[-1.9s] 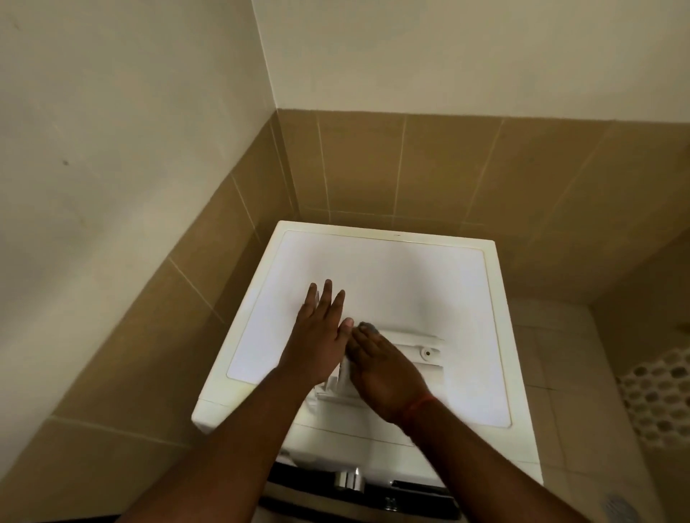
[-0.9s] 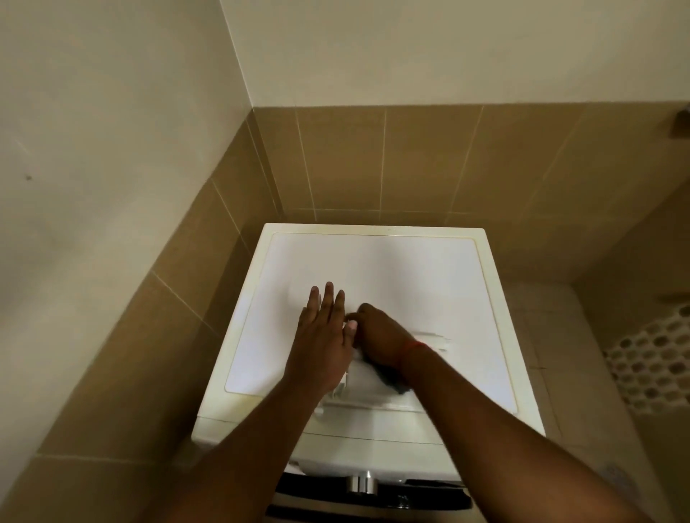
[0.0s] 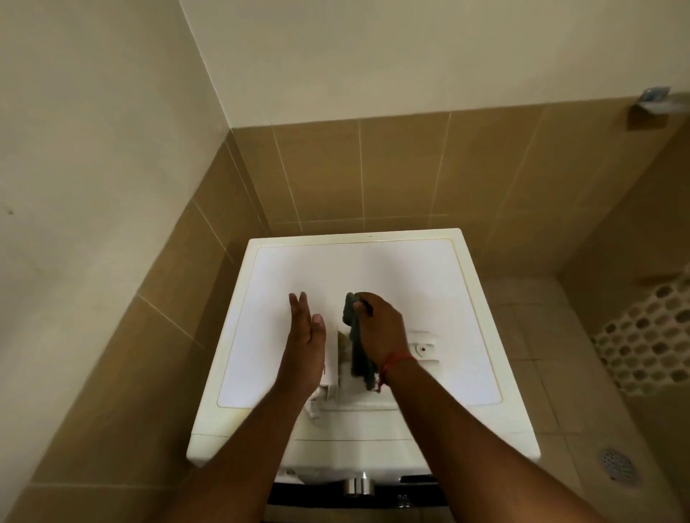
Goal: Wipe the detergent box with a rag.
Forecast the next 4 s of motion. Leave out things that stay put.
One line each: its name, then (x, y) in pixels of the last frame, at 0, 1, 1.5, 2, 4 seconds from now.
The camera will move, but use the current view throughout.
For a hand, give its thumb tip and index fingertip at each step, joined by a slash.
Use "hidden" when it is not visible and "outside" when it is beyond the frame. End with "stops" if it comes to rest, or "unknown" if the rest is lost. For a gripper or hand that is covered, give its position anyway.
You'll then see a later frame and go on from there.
blue rag: (357, 340) (315, 340) (319, 414) (339, 331) (358, 336)
left hand: (318, 314)/(304, 290) (300, 312)/(306, 315) (301, 307)/(309, 325) (316, 320)/(295, 310) (316, 319)/(303, 307)
right hand: (360, 303)/(350, 308) (319, 323)/(304, 317) (320, 427)/(310, 411) (336, 332)/(335, 329) (349, 308)/(340, 316)

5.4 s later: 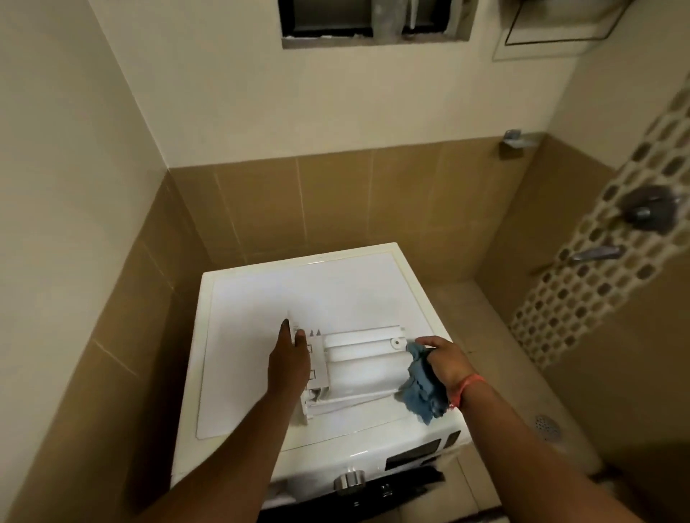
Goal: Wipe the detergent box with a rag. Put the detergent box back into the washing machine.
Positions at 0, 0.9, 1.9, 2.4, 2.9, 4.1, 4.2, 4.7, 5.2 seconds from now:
white detergent drawer: (350, 366) (285, 354) (297, 328) (213, 354) (250, 374) outside outside outside outside
blue rag: (423, 385) (390, 360) (395, 364) stops
left hand: (298, 329)/(287, 318) (215, 356)/(193, 338) (241, 379)/(239, 375) (204, 432)/(236, 412) (165, 437)/(207, 431) outside outside outside outside
right hand: (432, 360)/(412, 348) (404, 347)/(394, 348) (308, 365)/(302, 360) (241, 441)/(238, 408) (273, 466)/(245, 454) (344, 472)/(308, 497) (315, 495)/outside outside outside

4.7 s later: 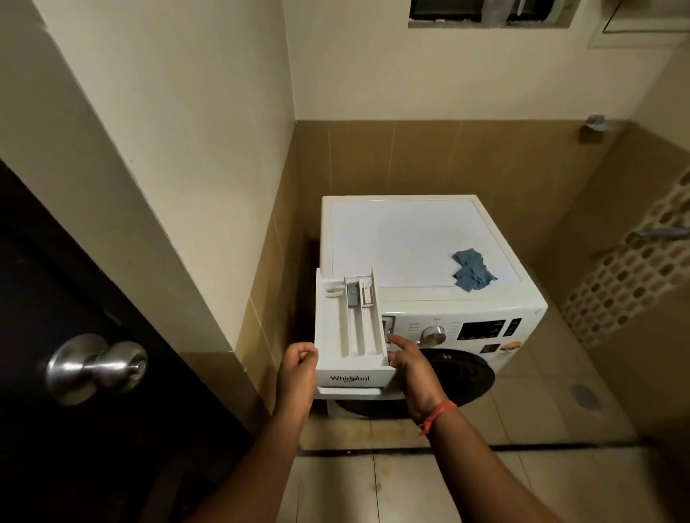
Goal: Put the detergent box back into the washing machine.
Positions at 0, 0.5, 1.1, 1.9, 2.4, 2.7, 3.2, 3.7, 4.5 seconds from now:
white detergent drawer: (351, 336) (358, 381) (362, 383) (362, 374) (363, 364) (363, 362) (359, 353) (362, 349) (363, 332)
left hand: (315, 352)/(318, 348) (328, 397)/(328, 393) (335, 399)/(331, 394) (341, 392)/(338, 382) (345, 400)/(347, 374) (343, 391)/(343, 369) (338, 373)/(337, 359) (341, 366)/(339, 370) (337, 338)/(337, 330)
right hand: (390, 362)/(380, 337) (399, 412)/(381, 390) (403, 417)/(384, 392) (395, 398)/(381, 380) (391, 396)/(379, 366) (391, 397)/(381, 364) (386, 383)/(376, 351) (388, 376)/(375, 348) (381, 347)/(383, 319)

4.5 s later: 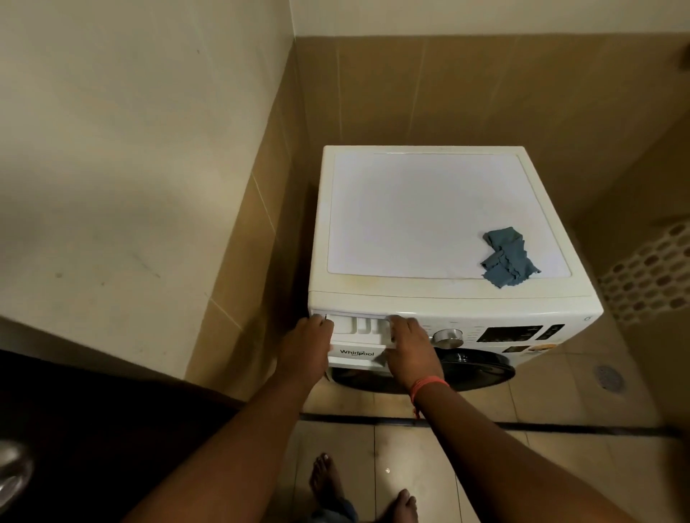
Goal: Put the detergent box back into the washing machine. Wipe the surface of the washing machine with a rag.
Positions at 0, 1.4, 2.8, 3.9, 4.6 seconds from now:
white detergent drawer: (359, 339) (356, 328) (357, 362) (357, 340) (356, 327)
left hand: (327, 345)/(327, 334) (310, 302)/(312, 321) (328, 403)/(317, 383) (324, 347)/(318, 294) (382, 286)/(380, 256)
right hand: (380, 360)/(386, 323) (378, 317)/(381, 330) (384, 409)/(378, 388) (387, 351)/(405, 292) (431, 285)/(442, 270)

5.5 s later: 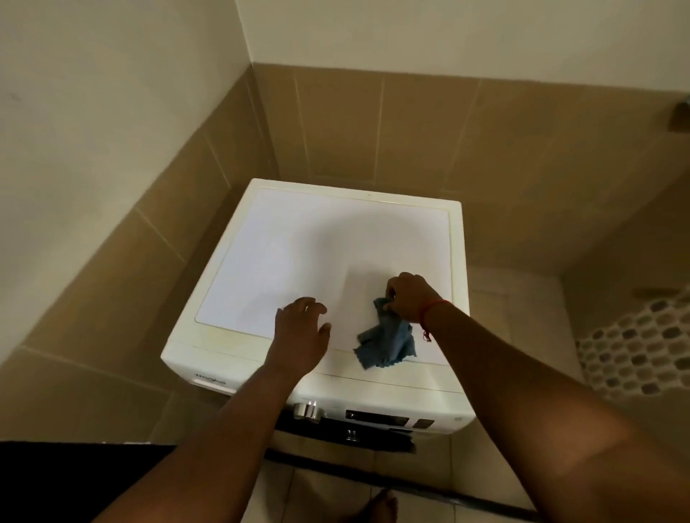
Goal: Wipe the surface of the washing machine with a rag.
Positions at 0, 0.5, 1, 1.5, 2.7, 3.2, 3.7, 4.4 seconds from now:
blue rag: (387, 336) (374, 313) (392, 363) (398, 359) (406, 336) (413, 349) (420, 353) (433, 309)
left hand: (326, 323)/(323, 310) (369, 313)/(362, 281) (380, 357)/(378, 358) (375, 375)/(365, 364) (411, 332)/(408, 345) (405, 362)/(384, 368) (379, 394)/(368, 393) (416, 341)/(373, 339)
right hand: (385, 305)/(391, 297) (375, 302)/(364, 283) (404, 316)/(399, 316) (410, 335)/(409, 313) (400, 297)/(403, 288) (427, 365)/(400, 341) (438, 373)/(404, 352) (447, 323)/(419, 306)

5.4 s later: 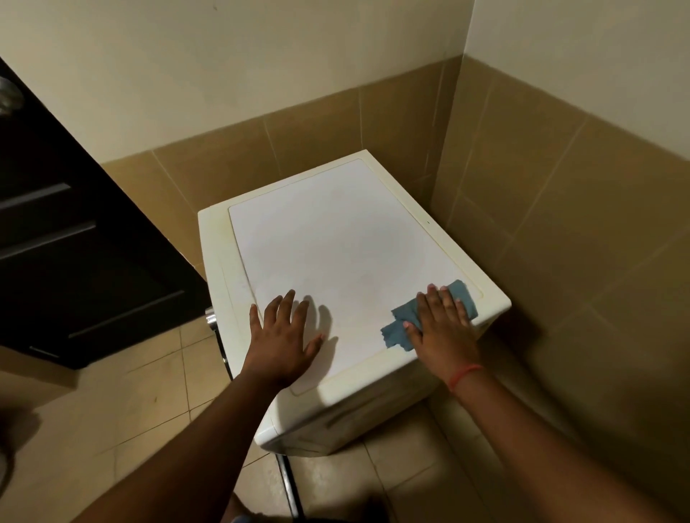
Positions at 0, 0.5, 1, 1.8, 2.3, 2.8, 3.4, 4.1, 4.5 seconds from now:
blue rag: (428, 316) (466, 290) (409, 320) (290, 388) (259, 370) (248, 326) (232, 300) (279, 260) (302, 270)
left hand: (321, 333)/(303, 301) (317, 330)/(299, 297) (296, 332)/(278, 300) (234, 350)/(213, 318) (198, 349)/(176, 317) (167, 323)/(157, 293) (131, 298)/(128, 270) (200, 289)/(186, 268) (241, 275)/(223, 255)
right hand: (410, 321)/(421, 300) (454, 289)/(468, 269) (398, 329)/(403, 299) (274, 412)/(283, 370) (240, 391)/(255, 353) (227, 335)/(249, 309) (207, 312)/(229, 286) (287, 287)/(267, 274) (293, 304)/(296, 285)

